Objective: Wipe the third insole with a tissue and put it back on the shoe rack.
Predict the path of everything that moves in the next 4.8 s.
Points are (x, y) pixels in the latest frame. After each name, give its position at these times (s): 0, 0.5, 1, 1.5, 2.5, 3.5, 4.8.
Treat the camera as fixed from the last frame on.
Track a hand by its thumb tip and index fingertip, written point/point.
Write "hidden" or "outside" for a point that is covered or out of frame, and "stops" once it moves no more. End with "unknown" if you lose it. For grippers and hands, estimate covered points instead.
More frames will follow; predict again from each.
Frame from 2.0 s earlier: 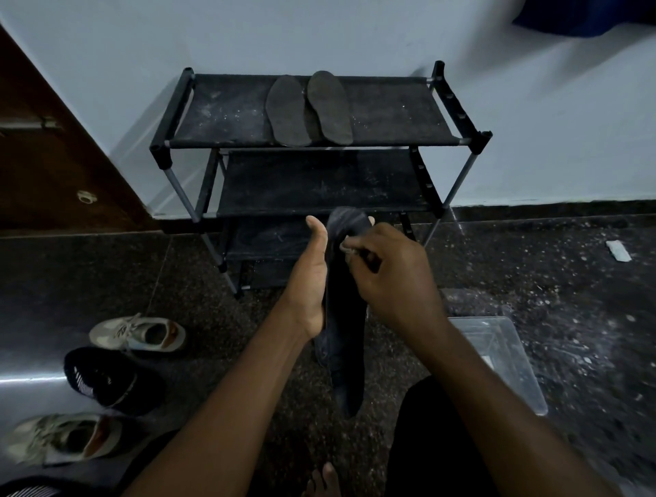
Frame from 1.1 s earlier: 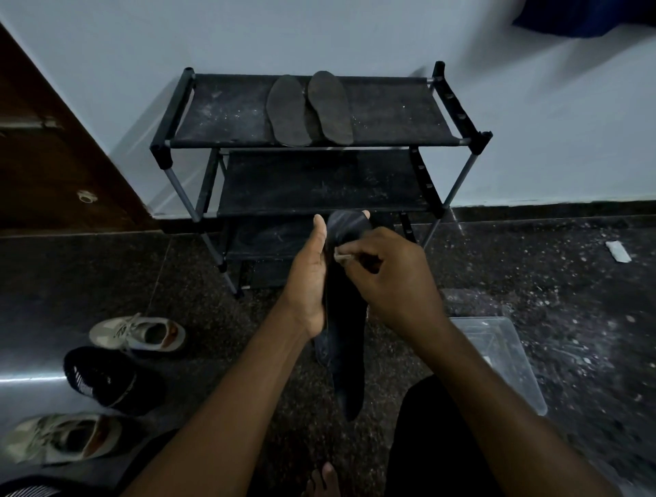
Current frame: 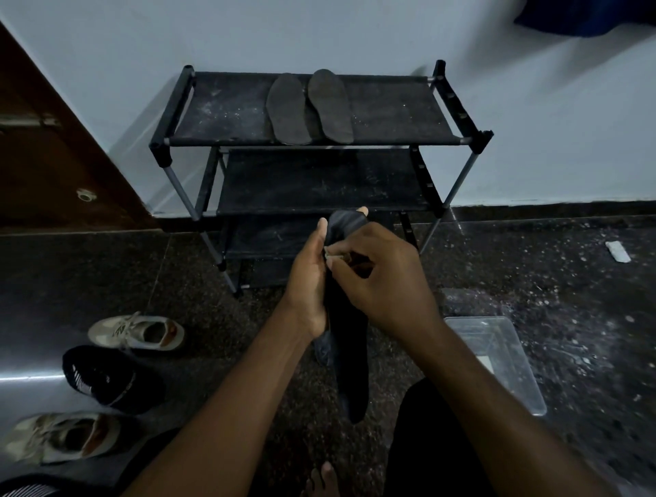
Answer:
small crumpled tissue: (330, 256) (337, 253) (341, 246) (336, 254) (334, 249) (349, 243) (348, 248)
right hand: (336, 257)/(331, 248) (342, 251)/(339, 247) (346, 245)/(341, 240) (343, 250)/(336, 247) (340, 247)/(336, 243) (355, 244)/(353, 252) (359, 250)/(352, 250)

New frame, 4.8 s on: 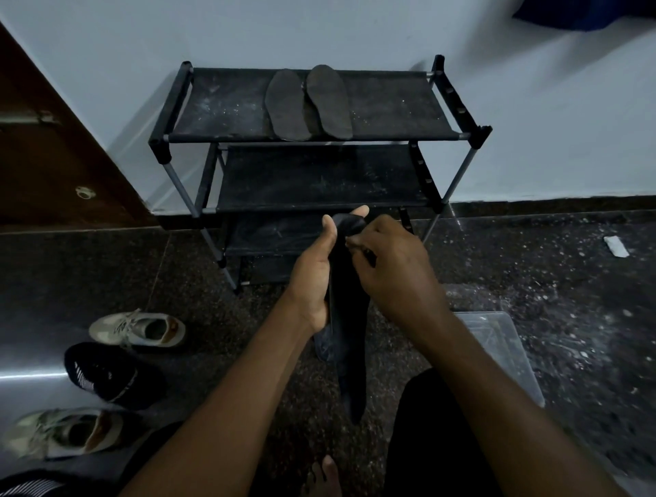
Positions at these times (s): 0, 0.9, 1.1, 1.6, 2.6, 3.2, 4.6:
small crumpled tissue: (348, 243) (370, 235) (361, 233) (365, 236) (360, 229) (364, 228) (345, 237)
left hand: (328, 218)/(364, 217) (334, 219)/(370, 222) (339, 220)/(376, 230) (334, 221)/(371, 225) (340, 218)/(386, 239) (350, 225)/(390, 237) (333, 225)/(379, 238)
right hand: (359, 245)/(352, 245) (379, 236)/(371, 244) (368, 237)/(361, 241) (373, 238)/(368, 239) (366, 231)/(361, 230) (369, 227)/(364, 226) (352, 236)/(342, 231)

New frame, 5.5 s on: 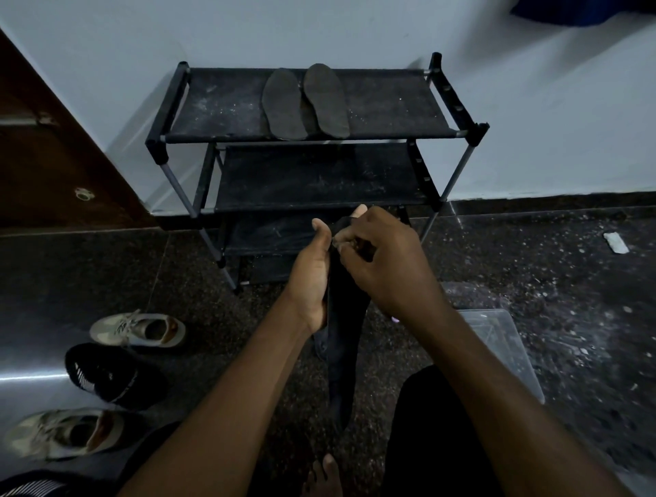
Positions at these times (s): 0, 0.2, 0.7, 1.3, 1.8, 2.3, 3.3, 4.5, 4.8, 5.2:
black insole: (345, 319) (348, 319) (346, 319) (346, 320) (351, 319) (351, 322) (346, 326) (345, 293) (357, 279) (384, 277)
small crumpled tissue: (339, 244) (344, 241) (339, 244) (342, 245) (364, 223) (366, 221) (342, 246) (368, 268) (381, 258) (418, 255)
left hand: (320, 220)/(362, 225) (320, 221)/(361, 223) (318, 219)/(360, 226) (324, 220)/(362, 231) (326, 222)/(367, 221) (336, 224)/(381, 239) (323, 222)/(369, 227) (320, 221)/(350, 216) (359, 246)/(367, 242) (385, 269)/(390, 264)
right hand: (344, 243)/(338, 242) (348, 241)/(345, 241) (344, 243)/(340, 244) (344, 242)/(341, 245) (368, 222)/(364, 222) (370, 218)/(366, 213) (347, 243)/(341, 251) (366, 268)/(361, 268) (380, 261)/(375, 261) (409, 261)/(404, 260)

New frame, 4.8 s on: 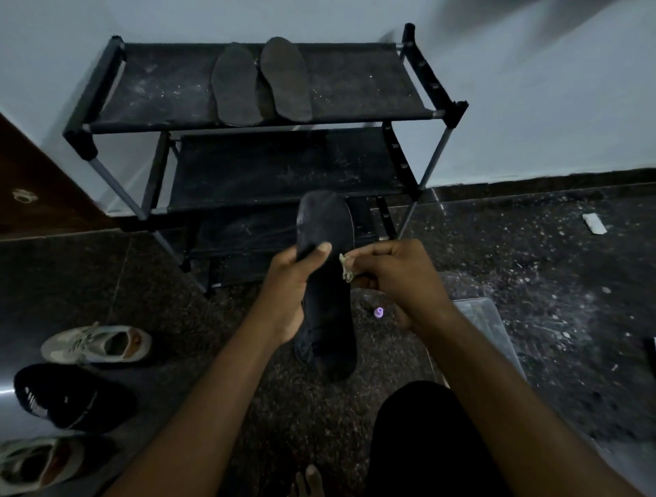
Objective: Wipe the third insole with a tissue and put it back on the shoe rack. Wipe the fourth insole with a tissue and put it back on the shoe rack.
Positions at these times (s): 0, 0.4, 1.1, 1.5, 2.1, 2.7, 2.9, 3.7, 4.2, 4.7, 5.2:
black insole: (327, 284) (357, 279) (406, 317) (409, 330) (410, 300) (402, 243) (399, 221) (349, 91) (346, 87) (341, 94) (341, 94)
small crumpled tissue: (345, 267) (384, 260) (463, 336) (467, 363) stops
left hand: (328, 247)/(338, 241) (361, 269)/(366, 263) (412, 308)/(412, 307) (414, 323)/(416, 320) (415, 292)/(415, 290) (396, 241)/(400, 243) (390, 217)/(393, 222) (344, 85)/(316, 80) (346, 80)/(312, 76) (357, 122)/(345, 130) (321, 238)/(313, 248)
right hand: (352, 262)/(346, 263) (387, 259)/(381, 259) (466, 338)/(462, 341) (467, 366)/(462, 361) (433, 294)/(428, 299) (432, 241)/(428, 238) (431, 215)/(427, 212) (375, 82)/(374, 80) (362, 87)/(376, 87) (384, 107)/(382, 112) (343, 232)/(346, 235)

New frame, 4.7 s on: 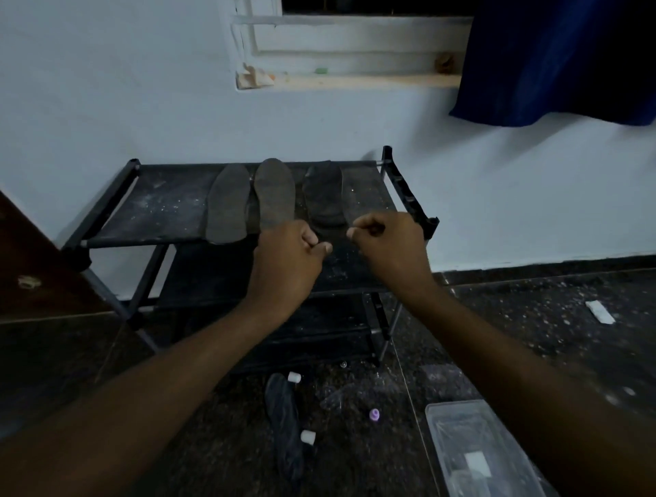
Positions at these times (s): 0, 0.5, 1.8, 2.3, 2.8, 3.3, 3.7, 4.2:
black insole with white streaks: (284, 425) (284, 425) (283, 423) (276, 418) (300, 406) (384, 410) (421, 436) (419, 443)
left hand: (329, 242)/(317, 250) (301, 343)/(291, 355) (279, 414)/(274, 414) (272, 411)/(268, 407) (305, 393)/(309, 396) (387, 391)/(392, 400) (416, 405)/(437, 434) (408, 400)/(435, 441)
right hand: (354, 229)/(353, 233) (323, 338)/(327, 341) (297, 404)/(298, 402) (288, 411)/(293, 399) (312, 402)/(315, 399) (409, 411)/(410, 414) (473, 484)/(471, 483) outside/(465, 496)

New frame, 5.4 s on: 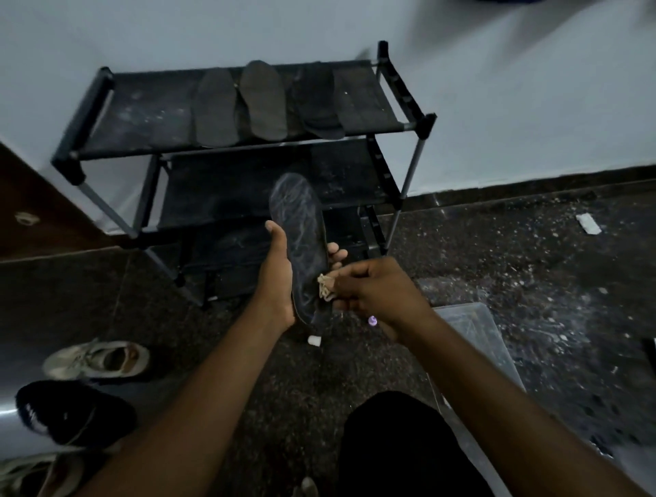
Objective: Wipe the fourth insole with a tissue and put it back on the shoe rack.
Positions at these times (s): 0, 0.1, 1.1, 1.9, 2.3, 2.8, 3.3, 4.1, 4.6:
black insole with white streaks: (301, 248) (290, 238) (227, 234) (240, 234) (243, 235) (249, 233) (254, 229) (244, 234) (243, 258)
small crumpled tissue: (326, 286) (313, 280) (236, 312) (241, 320) (245, 315) (249, 296) (236, 301) (246, 307) (230, 318)
left hand: (271, 223)/(338, 246) (265, 226)/(331, 249) (210, 246)/(271, 257) (222, 247)/(282, 255) (223, 246)/(282, 252) (224, 243)/(281, 248) (228, 245)/(288, 254) (225, 245)/(287, 251) (223, 242)/(291, 257)
right hand: (331, 283)/(327, 284) (320, 276)/(316, 278) (251, 309)/(251, 314) (258, 315)/(252, 316) (261, 310)/(255, 312) (263, 291)/(259, 291) (255, 296)/(249, 296) (264, 299)/(258, 295) (249, 313)/(244, 305)

